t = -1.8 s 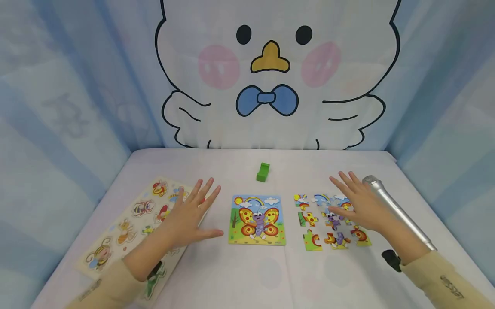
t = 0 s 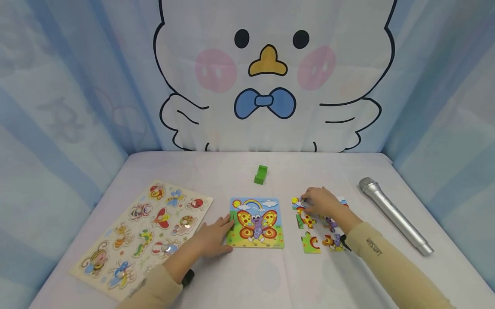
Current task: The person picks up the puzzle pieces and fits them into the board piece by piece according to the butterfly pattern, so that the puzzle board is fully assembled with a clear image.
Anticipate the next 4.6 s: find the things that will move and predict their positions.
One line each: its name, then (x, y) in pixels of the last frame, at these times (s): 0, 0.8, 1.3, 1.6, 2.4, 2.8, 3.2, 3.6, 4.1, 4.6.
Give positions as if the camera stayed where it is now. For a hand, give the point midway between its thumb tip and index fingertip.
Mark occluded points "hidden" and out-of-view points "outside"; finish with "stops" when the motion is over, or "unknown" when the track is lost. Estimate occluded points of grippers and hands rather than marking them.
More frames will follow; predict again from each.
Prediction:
sun corner puzzle piece: (299, 203) (284, 204) (269, 209) (256, 210) (242, 207) stops
left hand: (236, 233) (235, 236) (234, 234) (234, 234) (234, 233) (233, 234) (234, 233) (235, 229) (240, 223) (238, 227)
right hand: (302, 204) (288, 204) (271, 209) (260, 211) (245, 209) (246, 208) (260, 204) (289, 197) (320, 197) (325, 200)

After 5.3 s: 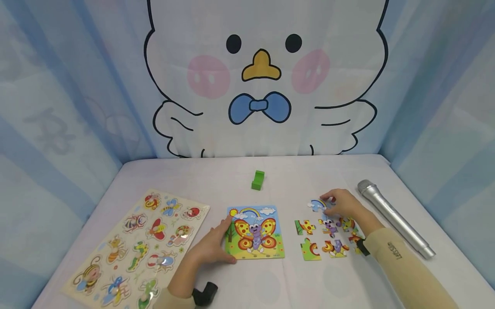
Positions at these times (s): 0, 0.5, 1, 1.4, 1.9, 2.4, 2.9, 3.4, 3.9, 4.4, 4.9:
rainbow puzzle piece: (317, 205) (313, 204) (299, 206) (283, 210) (263, 213) (251, 216) stops
right hand: (322, 205) (318, 204) (303, 207) (286, 210) (267, 213) (255, 217) (253, 217) (254, 218) (254, 215) (262, 210) (285, 201)

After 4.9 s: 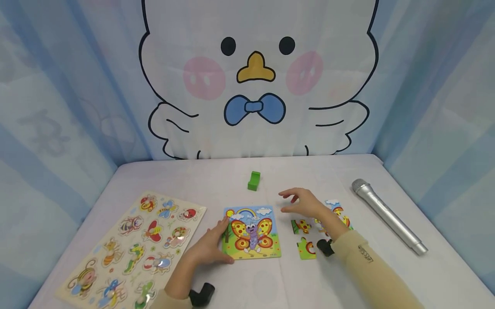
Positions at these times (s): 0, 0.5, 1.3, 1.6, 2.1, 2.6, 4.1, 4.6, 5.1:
cloud corner puzzle piece: (333, 204) (333, 204) (333, 204) (334, 204) (336, 204) (326, 204) (269, 214) (265, 213) (265, 213)
right hand: (281, 201) (310, 198) (333, 202) (335, 205) (336, 204) (327, 204) (270, 214) (264, 216) (264, 217)

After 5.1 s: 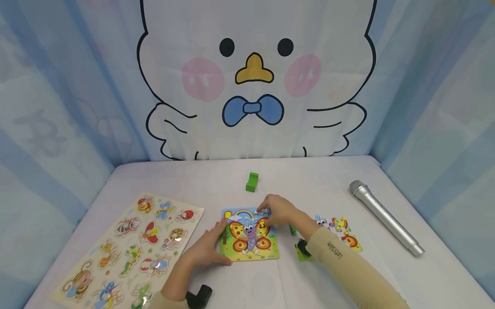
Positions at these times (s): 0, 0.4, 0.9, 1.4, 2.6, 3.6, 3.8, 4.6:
tree and wing puzzle piece: (293, 231) (293, 231) (293, 231) (293, 231) (299, 228) (296, 229) (294, 227) (260, 229)
right hand: (262, 218) (261, 219) (261, 218) (262, 216) (298, 225) (298, 227) (294, 226) (262, 228)

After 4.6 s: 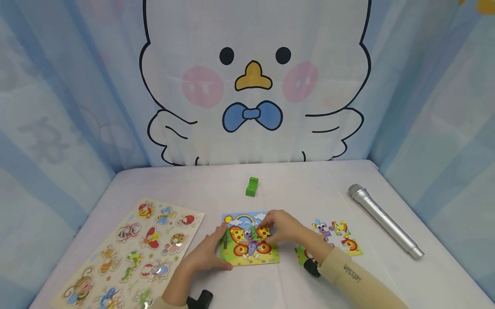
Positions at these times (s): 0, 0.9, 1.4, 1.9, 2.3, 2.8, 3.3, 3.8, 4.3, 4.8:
tree and wing puzzle piece: (261, 233) (236, 234) stops
right hand: (263, 233) (238, 237) (237, 237) (236, 237) (237, 237) (237, 238) (237, 237) (237, 238) (237, 237) (240, 232)

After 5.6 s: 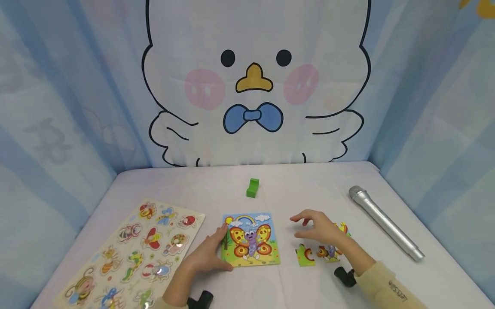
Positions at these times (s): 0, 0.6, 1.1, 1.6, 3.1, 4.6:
butterfly face puzzle piece: (323, 230) (324, 230) (323, 231) (304, 228) (251, 234) (251, 236)
right hand: (294, 226) (322, 230) (323, 229) (304, 227) (250, 238) (255, 233)

